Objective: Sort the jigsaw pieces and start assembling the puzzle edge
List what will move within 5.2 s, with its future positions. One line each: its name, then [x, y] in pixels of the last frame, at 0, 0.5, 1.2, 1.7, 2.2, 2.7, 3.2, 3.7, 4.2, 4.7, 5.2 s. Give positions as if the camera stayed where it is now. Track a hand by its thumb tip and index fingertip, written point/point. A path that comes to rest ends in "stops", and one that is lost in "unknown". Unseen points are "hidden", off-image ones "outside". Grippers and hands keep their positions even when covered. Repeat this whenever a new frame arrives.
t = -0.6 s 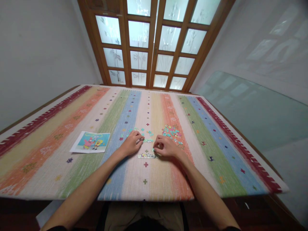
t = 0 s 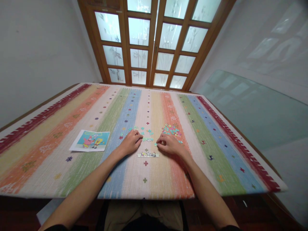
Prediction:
teal jigsaw piece: [156, 145] [157, 144] [158, 143] [158, 143] [157, 136] [156, 133] [156, 133] hidden hidden hidden hidden
left hand: [142, 140]/[144, 140] [142, 140]/[143, 141] [144, 142]/[144, 142] [143, 142]/[143, 142] [124, 128]/[126, 128] [128, 135]/[132, 133] [133, 131]/[136, 128] [137, 128]/[138, 128] stops
right hand: [159, 145]/[158, 146] [159, 145]/[160, 146] [160, 145]/[160, 144] [159, 143]/[160, 144] [159, 137]/[158, 139] [158, 133]/[156, 134] [158, 134]/[156, 134] [160, 135]/[158, 135] [160, 136]/[157, 136] stops

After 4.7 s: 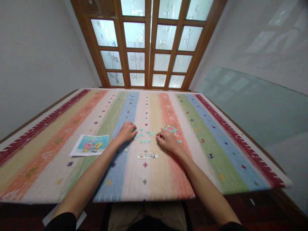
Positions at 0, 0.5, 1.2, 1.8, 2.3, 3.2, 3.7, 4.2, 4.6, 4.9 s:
pale green jigsaw piece: [136, 130] [137, 130] [133, 153] [134, 156] stops
left hand: [136, 132]/[136, 131] [137, 131]/[138, 131] [133, 152]/[135, 153] [132, 158]/[134, 156] [133, 158]/[133, 158] [134, 157]/[134, 157] stops
right hand: [158, 137]/[156, 138] [158, 137]/[156, 139] [159, 152]/[157, 153] [159, 153]/[156, 154] [159, 153]/[157, 153] [160, 155]/[156, 154] [160, 155]/[157, 155] [160, 155]/[157, 155] [162, 155]/[160, 156] [162, 155]/[160, 157]

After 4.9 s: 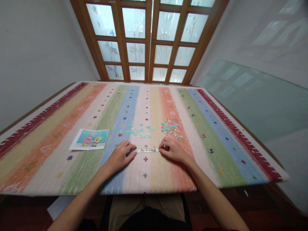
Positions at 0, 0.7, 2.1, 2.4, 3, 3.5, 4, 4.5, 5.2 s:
green and white jigsaw piece: hidden hidden hidden [132, 130] [133, 129] [131, 146] [130, 148] [129, 149] [128, 150]
left hand: [136, 152]/[136, 151] [136, 155]/[138, 154] [126, 143]/[127, 143] [130, 131]/[132, 130] [133, 129]/[133, 130] [130, 145]/[130, 145] [128, 147]/[129, 149] [128, 150]/[128, 148] [127, 152]/[128, 151]

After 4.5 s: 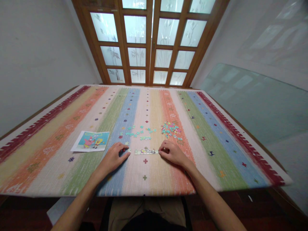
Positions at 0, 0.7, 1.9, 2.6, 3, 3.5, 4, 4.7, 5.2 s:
left hand: [129, 152]/[128, 150] [128, 154]/[128, 153] [126, 154]/[128, 153] [127, 153]/[128, 152] [127, 153]/[127, 152] [128, 154]/[128, 153] [133, 154]/[134, 152] stops

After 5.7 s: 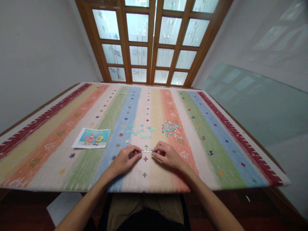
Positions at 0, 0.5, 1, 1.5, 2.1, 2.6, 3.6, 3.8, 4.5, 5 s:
left hand: [141, 154]/[141, 154] [138, 152]/[140, 149] [128, 151]/[131, 148] [132, 151]/[133, 151] [135, 152]/[136, 152] [136, 151]/[137, 151] [136, 151]/[137, 151] [136, 151]/[137, 152] [136, 151]/[136, 151] [134, 149]/[134, 148]
right hand: [154, 155]/[153, 156] [154, 152]/[155, 154] [167, 150]/[168, 152] [166, 151]/[164, 150] [165, 150]/[164, 151] [164, 151]/[163, 151] [162, 151]/[161, 151] [162, 151]/[160, 152] [162, 151]/[161, 151] [160, 149]/[159, 149]

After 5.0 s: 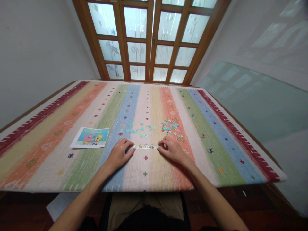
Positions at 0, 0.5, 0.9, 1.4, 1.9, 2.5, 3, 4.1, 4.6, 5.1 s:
yellow-green jigsaw piece: hidden [127, 140] [127, 140] [127, 140] [127, 140] [127, 141] [126, 141] [149, 153] [158, 147] [160, 146]
left hand: [134, 148]/[133, 147] [137, 157]/[137, 150] [136, 156]/[137, 149] [135, 156]/[137, 150] [126, 143]/[127, 139] [126, 141]/[126, 142] [127, 142]/[126, 141] [149, 153]/[147, 152] [144, 145]/[143, 141] [135, 148]/[135, 144]
right hand: [160, 148]/[159, 148] [160, 153]/[157, 149] [157, 154]/[155, 151] [159, 153]/[155, 152] [162, 150]/[160, 151] [161, 150]/[158, 150] [160, 149]/[157, 151] [152, 155]/[150, 149] [159, 150]/[157, 145] [163, 148]/[161, 146]

